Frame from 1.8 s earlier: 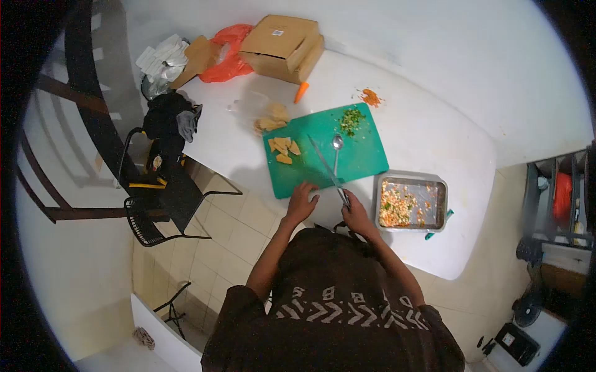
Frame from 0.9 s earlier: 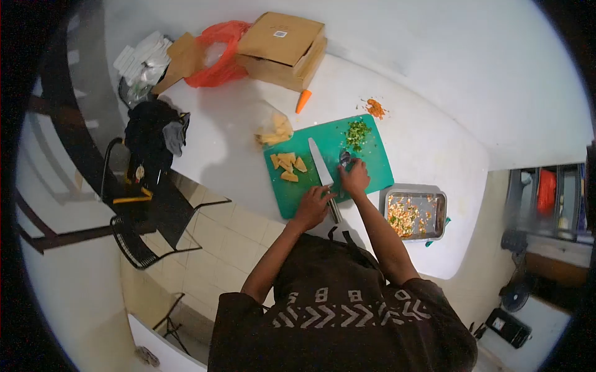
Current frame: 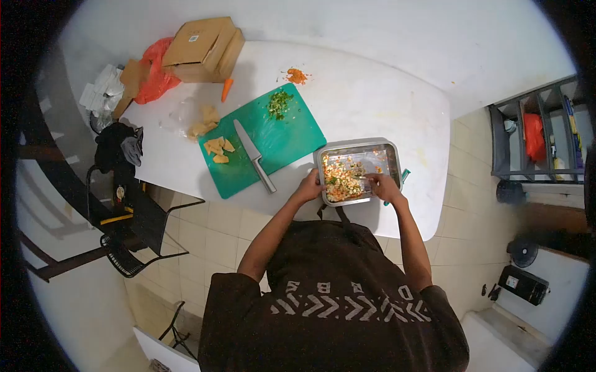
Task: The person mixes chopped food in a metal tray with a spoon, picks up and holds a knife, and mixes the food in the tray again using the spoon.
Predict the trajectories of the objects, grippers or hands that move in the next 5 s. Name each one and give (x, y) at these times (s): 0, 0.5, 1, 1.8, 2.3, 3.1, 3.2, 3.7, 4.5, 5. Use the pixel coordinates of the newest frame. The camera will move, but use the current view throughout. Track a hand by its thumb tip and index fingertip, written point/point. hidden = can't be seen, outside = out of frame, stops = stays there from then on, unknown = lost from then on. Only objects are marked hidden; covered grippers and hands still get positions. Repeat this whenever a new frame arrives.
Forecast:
metal spoon: (363, 177) (332, 177) (346, 180) (348, 183) (350, 172) (337, 179) (323, 187) (350, 179) (349, 174) (336, 178)
metal tray of chopped food: (359, 171) (347, 172) stops
left hand: (327, 186)/(321, 168) (308, 188)/(303, 172) (296, 178)/(295, 172) (289, 177)/(290, 174) (308, 185)/(304, 171) (311, 191)/(308, 184) (311, 190)/(308, 182) (310, 196)/(309, 182) stops
right hand: (371, 185)/(366, 177) (338, 185)/(327, 177) (349, 186)/(345, 177) (353, 189)/(349, 179) (353, 178)/(352, 169) (343, 187)/(336, 182) (336, 191)/(330, 187) (355, 185)/(353, 178) (359, 181)/(350, 176) (337, 187)/(338, 180)

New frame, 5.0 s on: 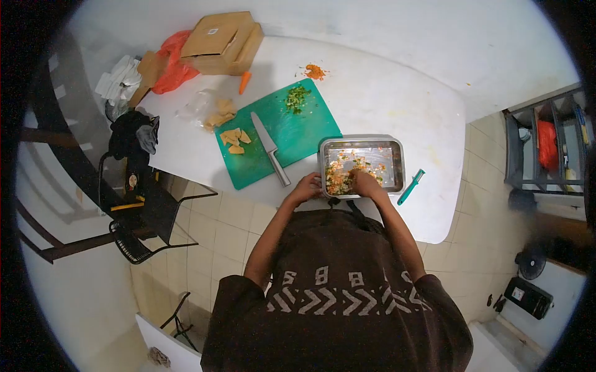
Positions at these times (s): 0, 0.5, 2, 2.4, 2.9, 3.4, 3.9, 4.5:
right hand: (351, 183)/(352, 176) (359, 181)/(354, 172) (362, 176)/(357, 170) (354, 181)/(352, 175) (352, 179)/(352, 175) (354, 176)/(354, 174) (357, 173)/(358, 171) (357, 167)/(351, 160)

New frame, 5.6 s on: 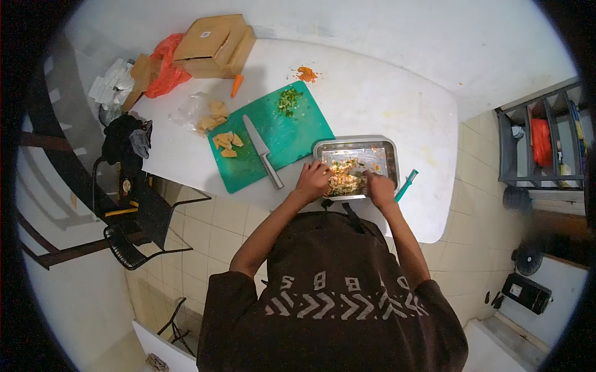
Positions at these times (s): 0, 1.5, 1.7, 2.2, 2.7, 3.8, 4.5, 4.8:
metal spoon: (361, 174) (356, 176) (357, 176) (349, 169) (369, 184) (369, 178) (373, 180) (373, 181)
left hand: (326, 182)/(332, 173) (328, 181)/(329, 175) (327, 180)/(329, 175) (329, 182)/(328, 176) (330, 180)/(332, 174) (343, 185)/(352, 184) (334, 181)/(348, 176) (335, 182)/(345, 178)
right hand: (370, 183)/(367, 175) (359, 180)/(355, 177) (365, 183)/(360, 175) (352, 176)/(350, 171) (375, 188)/(377, 183) (376, 185)/(372, 177) (381, 184)/(380, 178) (381, 184)/(380, 178)

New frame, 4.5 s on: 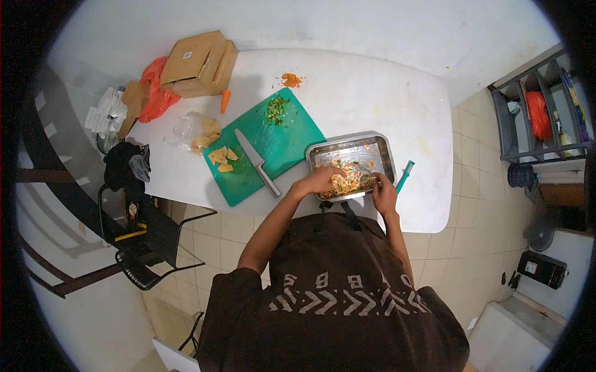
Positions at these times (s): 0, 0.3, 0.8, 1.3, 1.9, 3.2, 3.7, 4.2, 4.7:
metal spoon: (368, 178) (368, 178) (369, 172) (356, 170) (359, 173) (348, 176) (362, 160) (379, 185) (382, 181)
left hand: (329, 183)/(343, 177) (331, 184)/(341, 178) (332, 182)/(344, 177) (330, 176)/(333, 172) (323, 157)/(338, 168) (322, 152)/(337, 160) (315, 156)/(327, 161) (317, 161)/(326, 162) (322, 162)/(329, 162)
right hand: (377, 180)/(374, 174) (377, 180)/(374, 175) (377, 178)/(375, 171) (361, 178)/(357, 172) (367, 181)/(360, 172) (359, 183)/(355, 177) (371, 173)/(369, 165) (384, 195)/(384, 187) (384, 197)/(387, 188)

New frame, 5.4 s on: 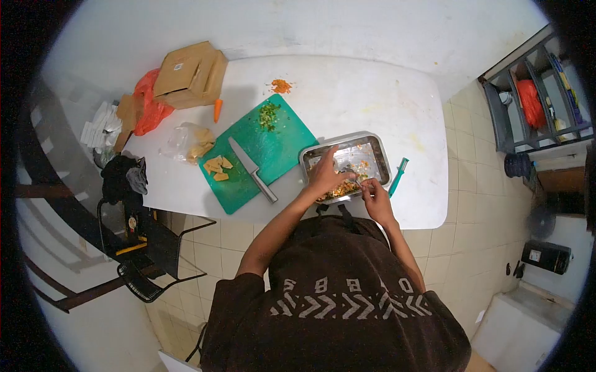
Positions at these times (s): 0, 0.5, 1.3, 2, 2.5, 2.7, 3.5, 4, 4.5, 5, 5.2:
metal spoon: (359, 180) (354, 171) (360, 162) (358, 164) (351, 177) (361, 160) (362, 163) (370, 170) (356, 185) (373, 171) (346, 190)
left hand: (353, 174)/(336, 147) (337, 166)/(336, 166) (334, 177)/(337, 161) (337, 173)/(337, 157) (315, 153)/(333, 156) (313, 154)/(333, 157) (299, 154)/(314, 153) (304, 157)/(313, 155) (301, 156)/(310, 154) (302, 158)/(310, 156) (309, 159)/(317, 157)
right hand: (364, 187)/(364, 185) (366, 182)/(366, 178) (368, 173)/(369, 168) (365, 177)/(365, 169) (350, 180)/(349, 169) (365, 170)/(365, 162) (367, 171)/(367, 164) (374, 178)/(374, 173) (361, 186)/(361, 182) (375, 178)/(375, 174) (349, 189)/(348, 186)

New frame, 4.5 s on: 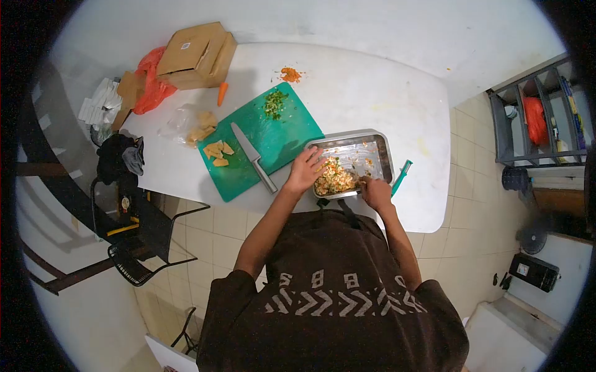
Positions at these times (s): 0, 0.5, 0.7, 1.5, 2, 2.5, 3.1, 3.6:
metal spoon: (359, 183) (377, 171) (349, 187) (365, 181) (388, 175) (358, 180) (356, 174) (368, 171)
left hand: (307, 149)/(315, 147) (308, 151)/(315, 149) (315, 152)/(322, 151) (311, 167)/(310, 159) (313, 179)/(308, 171) stops
right hand: (364, 184)/(364, 180) (379, 178)/(379, 173) (352, 186)/(351, 183) (372, 195)/(371, 183) (395, 179)/(393, 175) (362, 182)/(359, 180) (362, 181)/(357, 176) (379, 192)/(377, 180)

